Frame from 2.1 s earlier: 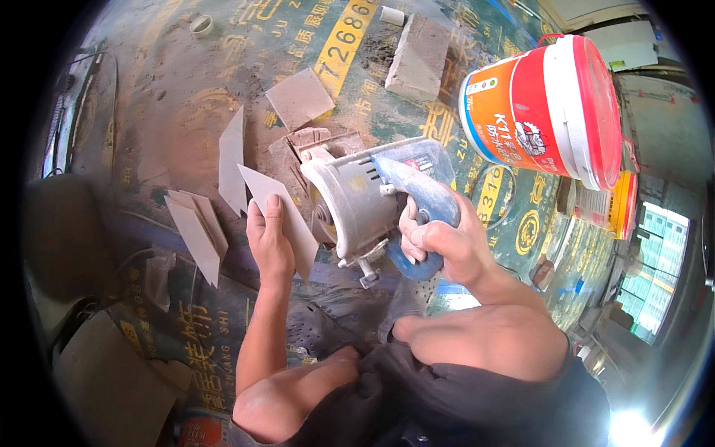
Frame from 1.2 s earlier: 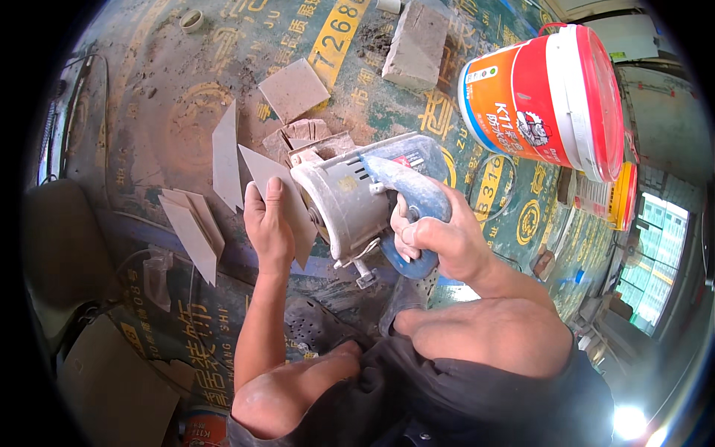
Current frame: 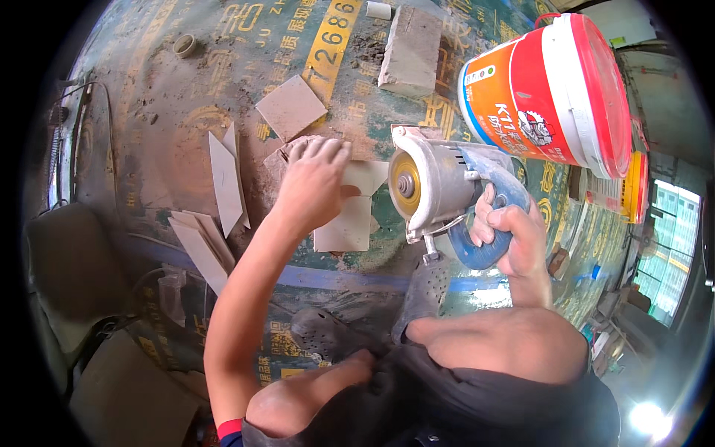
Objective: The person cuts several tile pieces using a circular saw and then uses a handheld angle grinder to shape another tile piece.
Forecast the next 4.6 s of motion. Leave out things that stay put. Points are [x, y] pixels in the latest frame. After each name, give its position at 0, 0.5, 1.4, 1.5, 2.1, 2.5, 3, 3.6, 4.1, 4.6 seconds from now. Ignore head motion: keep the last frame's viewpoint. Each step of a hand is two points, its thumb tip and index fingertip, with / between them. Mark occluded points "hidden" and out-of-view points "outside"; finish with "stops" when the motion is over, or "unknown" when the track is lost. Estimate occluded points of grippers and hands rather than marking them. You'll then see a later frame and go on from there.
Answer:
grey circular saw with blue handle: [452, 188] [479, 182] [362, 171] [362, 170] [357, 172] [360, 181] [382, 210] [436, 202] [482, 197] [490, 190]
slant-cut beige tile piece: [357, 177] [295, 182] [296, 225] [298, 225] [297, 225] [298, 225] [300, 225] [276, 247] [280, 234] [274, 219]
square beige tile offcut: [343, 225] [324, 216] [291, 236] stops
left hand: [347, 185]/[341, 150] [283, 172]/[275, 184] [291, 201]/[304, 194] [293, 200]/[304, 194] [293, 199]/[306, 195] [292, 201]/[306, 195] [291, 199]/[305, 196] [254, 219]/[284, 224] [294, 221]/[290, 200] [290, 224]/[283, 206]
right hand: [499, 216]/[487, 193] [531, 218]/[519, 195] [389, 202]/[383, 185] [386, 200]/[381, 186] [374, 199]/[373, 191] [378, 207]/[378, 199] [400, 249]/[396, 233] [493, 222]/[477, 203] [531, 187]/[519, 185] [546, 209]/[546, 204]

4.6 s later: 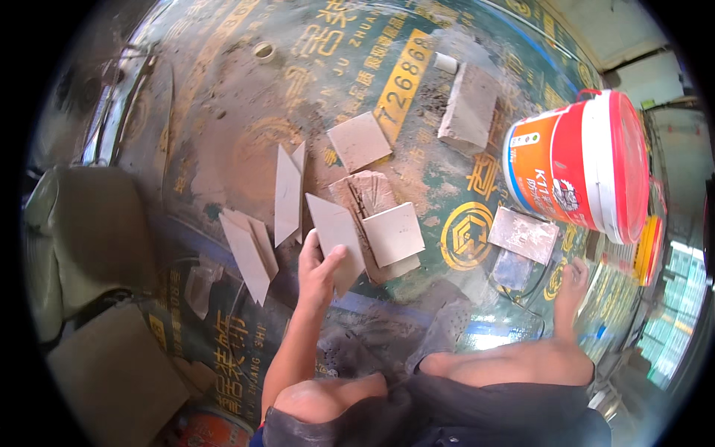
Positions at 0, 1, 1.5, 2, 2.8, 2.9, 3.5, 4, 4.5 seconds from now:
slant-cut beige tile piece: [336, 239] [349, 210] [402, 205] [402, 211] [384, 217] stops
square beige tile offcut: [393, 234] [454, 198] stops
left hand: [344, 246]/[338, 227] [365, 227]/[337, 197] [386, 230]/[384, 187] [396, 241]/[385, 197] [359, 57]/[324, 43] [359, 55]/[323, 43] [363, 69]/[326, 51] [377, 60]/[339, 52] [368, 47]/[329, 35]
right hand: [566, 269]/[567, 264] [442, 227]/[444, 226] [451, 279]/[439, 278] [436, 304]/[426, 307] [462, 23]/[452, 28] [457, 6]/[449, 10] outside outside outside

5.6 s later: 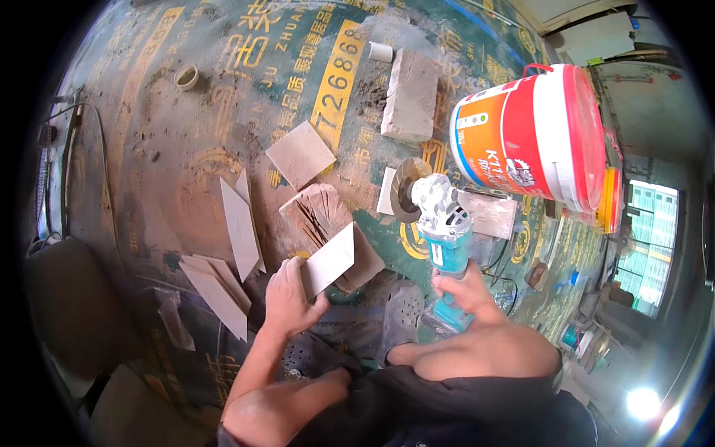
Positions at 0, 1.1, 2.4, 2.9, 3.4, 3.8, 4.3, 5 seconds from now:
teal cordless angle grinder: [447, 246] [450, 259] [417, 298] [418, 296] [422, 286] [422, 279] [420, 292] [431, 281]
left hand: [319, 292]/[299, 260] [308, 289]/[301, 257] [310, 291]/[303, 267] [309, 291]/[303, 268] [309, 293]/[302, 269] [307, 292]/[302, 270] [308, 293]/[302, 270] [310, 272]/[300, 265]
right hand: [432, 280]/[431, 276] [447, 296]/[440, 287] [430, 319]/[422, 301] [431, 316]/[425, 298] [432, 312]/[425, 296] [433, 307]/[427, 292] [431, 314]/[425, 301] [434, 309]/[433, 300]

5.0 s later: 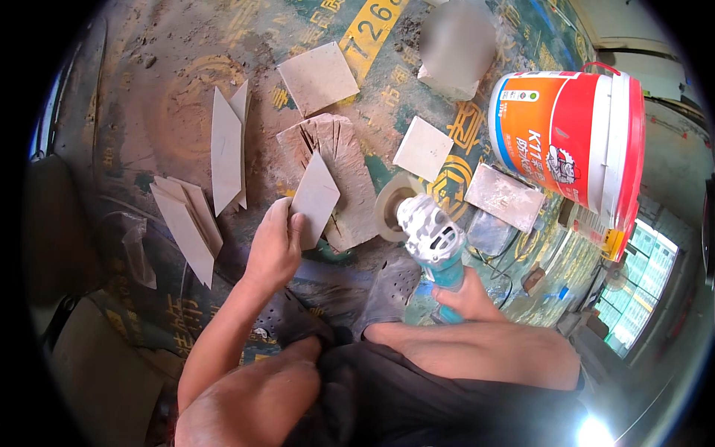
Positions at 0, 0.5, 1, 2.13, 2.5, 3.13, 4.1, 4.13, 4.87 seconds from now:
slant-cut beige tile piece: [314, 200] [322, 197] [326, 196] [334, 208] stops
teal cordless angle grinder: [441, 260] [429, 281] [414, 278] [425, 287] [429, 272] [425, 272] [421, 282] [421, 280] [442, 256]
left hand: [303, 217]/[293, 207] [301, 199]/[305, 212] [303, 194]/[308, 208] [312, 199]/[317, 220] stops
right hand: [434, 292]/[434, 281] [426, 303]/[424, 284] [416, 298]/[419, 277] [425, 305]/[427, 282] [423, 296]/[423, 272] [425, 297]/[425, 274] [432, 300]/[431, 280] [432, 300]/[431, 279] [436, 287]/[439, 269]

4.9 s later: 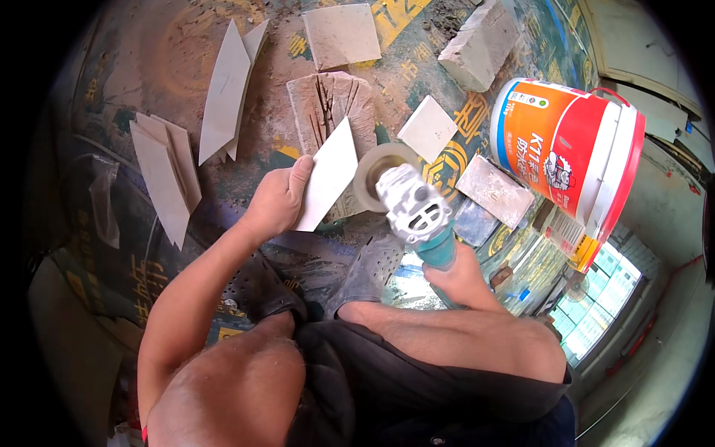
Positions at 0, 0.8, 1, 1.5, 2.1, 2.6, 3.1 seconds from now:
teal cordless angle grinder: [432, 239] [426, 248] [427, 245] [439, 240] [409, 268] [413, 259] [409, 251]
right hand: [423, 271]/[427, 252] [420, 276]/[422, 255] [419, 271]/[420, 253] [426, 269]/[427, 254] [405, 288]/[408, 262] [407, 284]/[409, 256] [403, 277]/[404, 252]

